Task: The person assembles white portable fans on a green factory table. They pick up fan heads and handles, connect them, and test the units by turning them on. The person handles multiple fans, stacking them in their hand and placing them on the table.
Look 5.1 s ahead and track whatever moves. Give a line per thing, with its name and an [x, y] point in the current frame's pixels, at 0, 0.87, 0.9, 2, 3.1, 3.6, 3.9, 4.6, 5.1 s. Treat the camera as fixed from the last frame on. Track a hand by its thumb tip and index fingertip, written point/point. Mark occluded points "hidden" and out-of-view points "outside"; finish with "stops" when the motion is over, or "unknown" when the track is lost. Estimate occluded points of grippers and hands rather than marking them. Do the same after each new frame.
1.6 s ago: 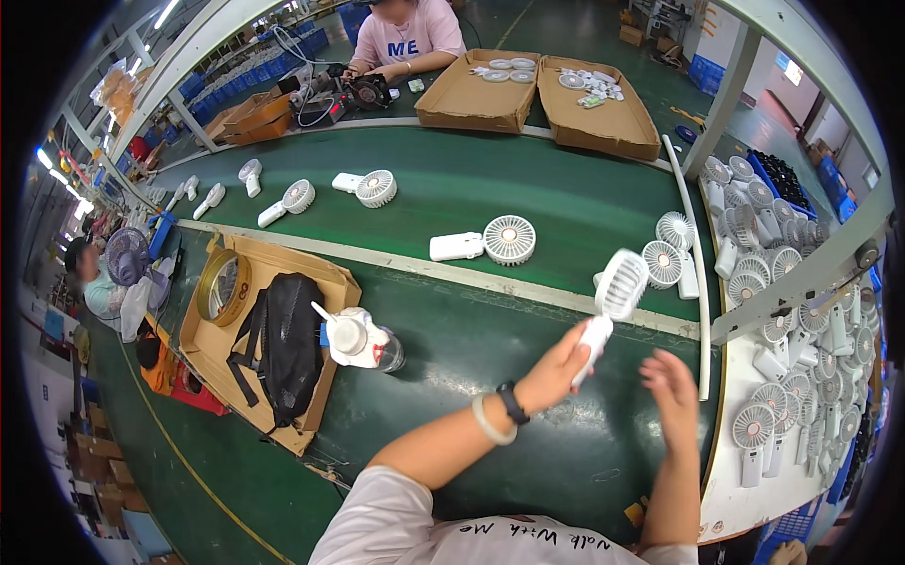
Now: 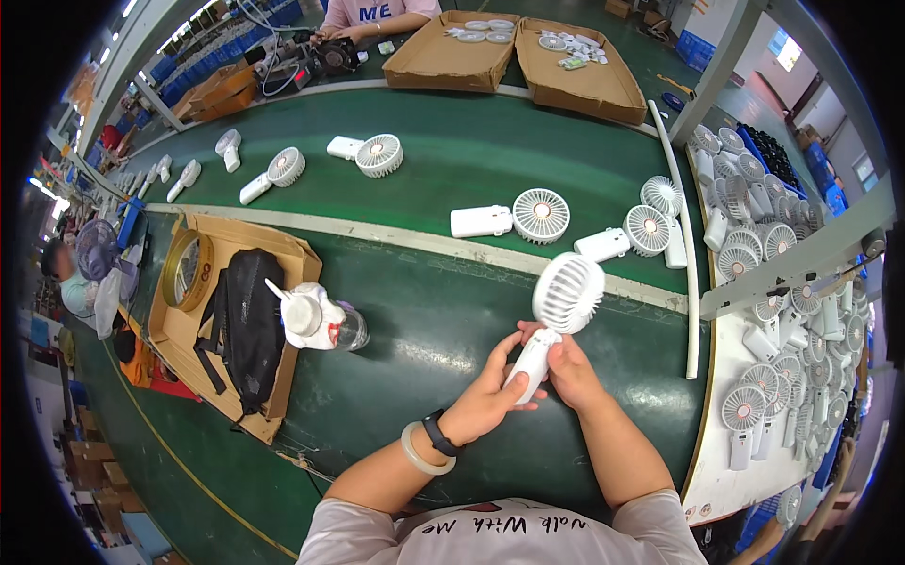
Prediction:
white portable fan: [554, 322] [482, 298] [480, 299] [504, 308] [518, 313] [506, 306] [478, 336] [490, 334] [492, 337]
white portable fan: [516, 218] [521, 177] [506, 174] [538, 271] [538, 271] [538, 271] [538, 271] [577, 294] [561, 298]
left hand: [527, 368]/[524, 337] [461, 341]/[490, 321] [461, 341]/[489, 321] [492, 354]/[513, 325] [495, 360]/[512, 330] [497, 363]/[506, 323] [514, 384]/[513, 333] [516, 375]/[505, 338] [506, 369]/[507, 336]
right hand: [553, 345]/[528, 329] [488, 213]/[505, 202] [482, 213]/[497, 200] [536, 349]/[540, 347] [531, 367]/[522, 363] [631, 317]/[618, 319] [525, 379]/[526, 375] [587, 334]/[577, 301] [595, 344]/[565, 308]

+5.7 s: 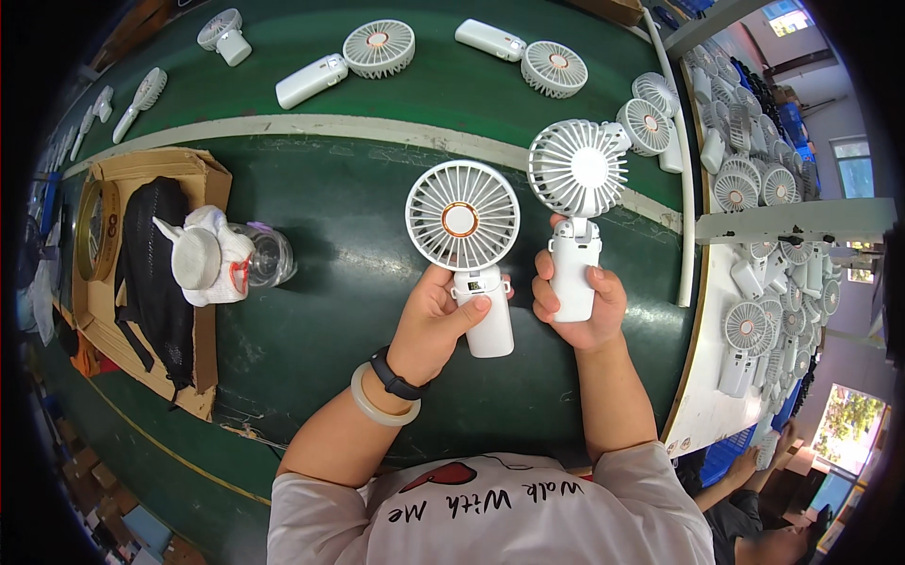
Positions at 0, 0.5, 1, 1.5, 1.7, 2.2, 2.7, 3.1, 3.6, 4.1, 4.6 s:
white portable fan: [471, 254] [472, 250] [458, 243] [449, 235] [443, 233] [431, 238] [451, 232] [447, 232] [510, 266] [251, 303] [136, 286]
white portable fan: [577, 215] [582, 216] [587, 215] [579, 215] [578, 215] [574, 214] [571, 215] [577, 207] [594, 227] [574, 243] [574, 243]
clear water bottle with white cloth: [228, 257] [228, 257] [228, 257] [228, 257] [228, 257] [228, 257] [228, 257] [228, 257] [228, 257] [232, 248] [260, 233]
left hand: [490, 300]/[486, 254] [477, 290]/[483, 252] [432, 266]/[482, 250] [430, 268]/[461, 250] [445, 284]/[457, 249] [477, 325]/[461, 233] [464, 331]/[458, 232] [468, 306]/[462, 240] [515, 373]/[502, 273] [263, 407]/[273, 300] [143, 369]/[163, 287]
right hand: [599, 268]/[554, 216] [604, 264]/[554, 219] [610, 244]/[555, 217] [606, 242]/[548, 214] [605, 242]/[551, 216] [602, 243]/[549, 219] [602, 242]/[549, 222] [608, 240]/[554, 216] [596, 259]/[612, 223] [339, 304]/[328, 224] [262, 287]/[265, 205]

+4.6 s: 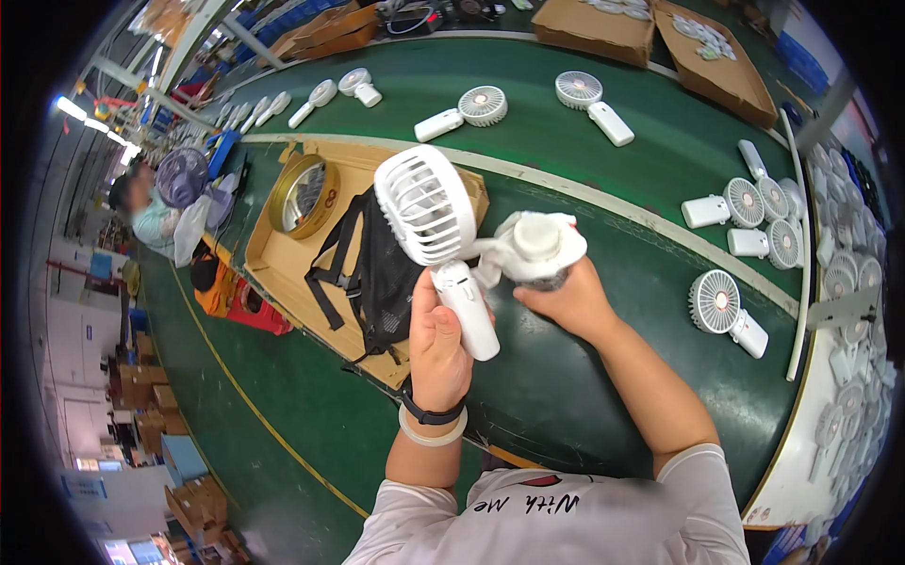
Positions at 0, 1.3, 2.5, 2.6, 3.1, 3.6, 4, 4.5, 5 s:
white portable fan: [441, 247] [613, 294] [589, 283] [591, 282] [598, 286] [597, 286] [597, 288] [587, 289] [577, 296]
white portable fan: [725, 311] [725, 311] [663, 254] [661, 253] [665, 256] [671, 254] [663, 262] [655, 269] [606, 283]
clear water bottle with white cloth: [539, 251] [459, 270] stops
left hand: [435, 307]/[453, 259] [621, 328]/[623, 305] [596, 312]/[599, 290] [597, 311]/[601, 290] [601, 314]/[604, 294] [603, 315]/[606, 297] [600, 315]/[605, 298] [583, 310]/[598, 293] [563, 303]/[596, 288]
right hand: [518, 292]/[533, 233] [660, 333]/[664, 315] [686, 278]/[655, 267] [687, 274]/[650, 263] [698, 275]/[651, 258] [698, 273]/[656, 255] [664, 284]/[653, 270] [650, 296]/[645, 277] [619, 324]/[620, 290]

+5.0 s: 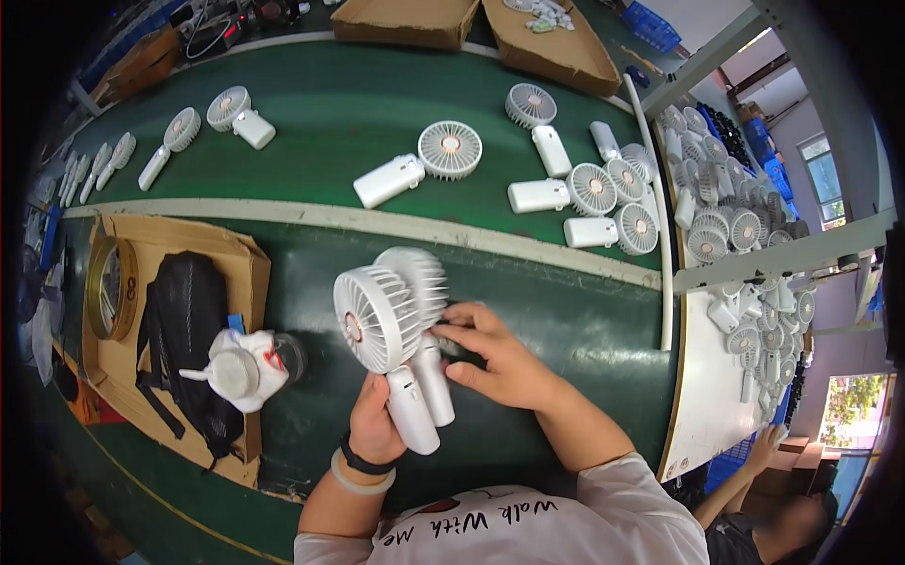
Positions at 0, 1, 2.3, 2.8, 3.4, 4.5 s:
white portable fan: [390, 356] [383, 371] [374, 379] [390, 390] [694, 390] hidden
white portable fan: [421, 328] [430, 356] [416, 355] [427, 356] [705, 398] hidden
white portable fan: [537, 124] [526, 287] [473, 298] [486, 322] [722, 406] hidden
white portable fan: [421, 161] [421, 161] [421, 161] [421, 161] [543, 185] [517, 304]
left hand: [374, 374]/[412, 335] [359, 391]/[433, 355] [360, 402]/[431, 358] [412, 431]/[416, 332] [495, 205]/[486, 170] [472, 386]/[465, 318]
right hand: [448, 372]/[439, 333] [561, 318]/[500, 293] [467, 335]/[460, 302] [472, 357]/[464, 323] [721, 411]/[705, 391] [484, 341]/[474, 309]

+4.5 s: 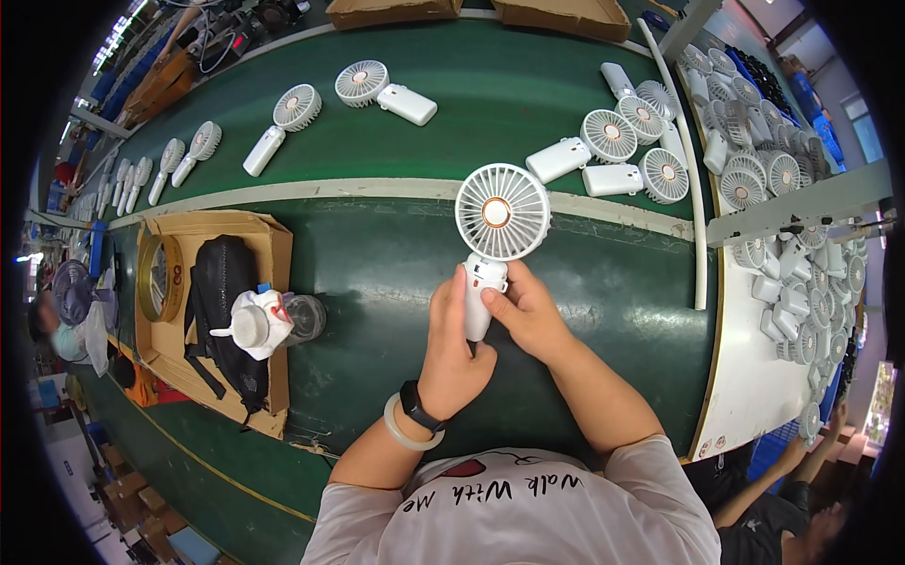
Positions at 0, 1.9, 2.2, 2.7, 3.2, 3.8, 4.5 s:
white portable fan: [493, 247] [469, 249] [469, 251] [458, 252] [435, 274] [424, 279] [447, 219]
white portable fan: [382, 90] [382, 90] [382, 90] [382, 90] [497, 84] [496, 136] [538, 180]
left hand: [478, 339]/[462, 269] [444, 310]/[467, 276] [452, 312]/[465, 277] [445, 309]/[461, 280] [473, 339]/[452, 286] [455, 329]/[465, 302] [437, 238]/[476, 222]
right hand: [485, 292]/[476, 261] [487, 314]/[487, 289] [481, 316]/[484, 295] [475, 330]/[475, 321] [521, 113]/[527, 82] [559, 157]/[479, 162] [532, 234]/[531, 196]

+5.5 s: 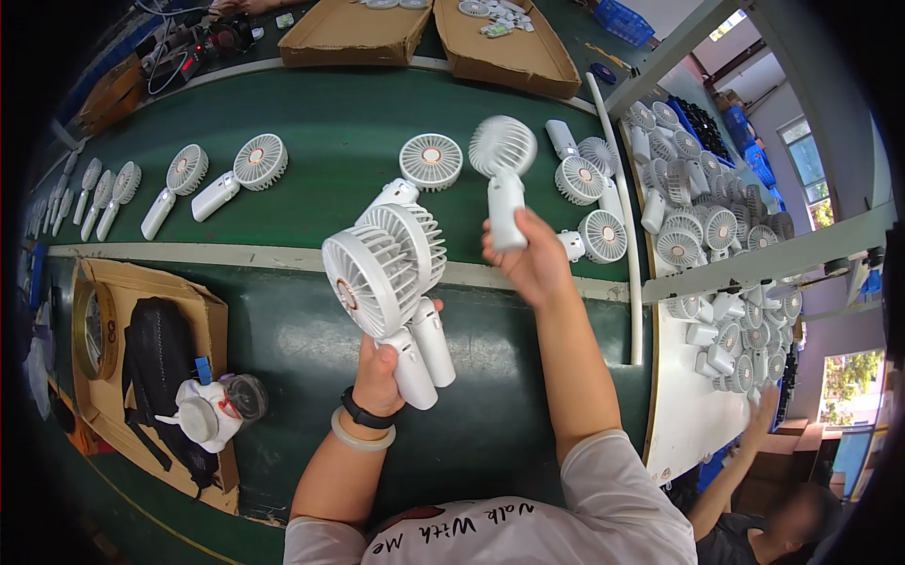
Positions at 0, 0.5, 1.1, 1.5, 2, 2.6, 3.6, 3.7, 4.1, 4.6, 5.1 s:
white portable fan: [382, 314] [377, 320] [384, 329] [391, 332] [439, 312] [535, 372] hidden hidden hidden hidden hidden
white portable fan: [416, 287] [426, 301] [432, 302] [427, 298] [479, 334] [595, 377] [719, 404] [719, 404] hidden hidden hidden
white portable fan: [503, 178] [520, 259] [497, 271] [481, 272] [501, 340] [603, 365] [699, 388] stops
white portable fan: [416, 175] [416, 175] [416, 175] [416, 175] [416, 175] [416, 175] [495, 326] [491, 325] [454, 344] [446, 350] [442, 344]
white portable fan: [590, 239] [590, 239] [590, 239] [590, 239] [590, 239] [590, 239] [590, 239] [590, 239] [594, 249] [614, 278] [532, 297]
left hand: [385, 348]/[412, 289] [365, 349]/[429, 305] [387, 360]/[439, 307] [404, 362]/[423, 293] [485, 432]/[444, 336] [458, 408]/[446, 369] [443, 367]/[475, 343] [446, 371]/[469, 340] [465, 374]/[453, 339] [459, 366]/[453, 333] [455, 370]/[449, 334]
right hand: [519, 213]/[497, 201] [546, 285]/[488, 268] [488, 306]/[482, 275] [473, 318]/[473, 281] [507, 420]/[449, 332] [631, 415]/[545, 371] [609, 324]/[619, 305] [560, 277]/[569, 253] [558, 270]/[563, 254] [623, 321]/[606, 290] [560, 324]/[512, 301]

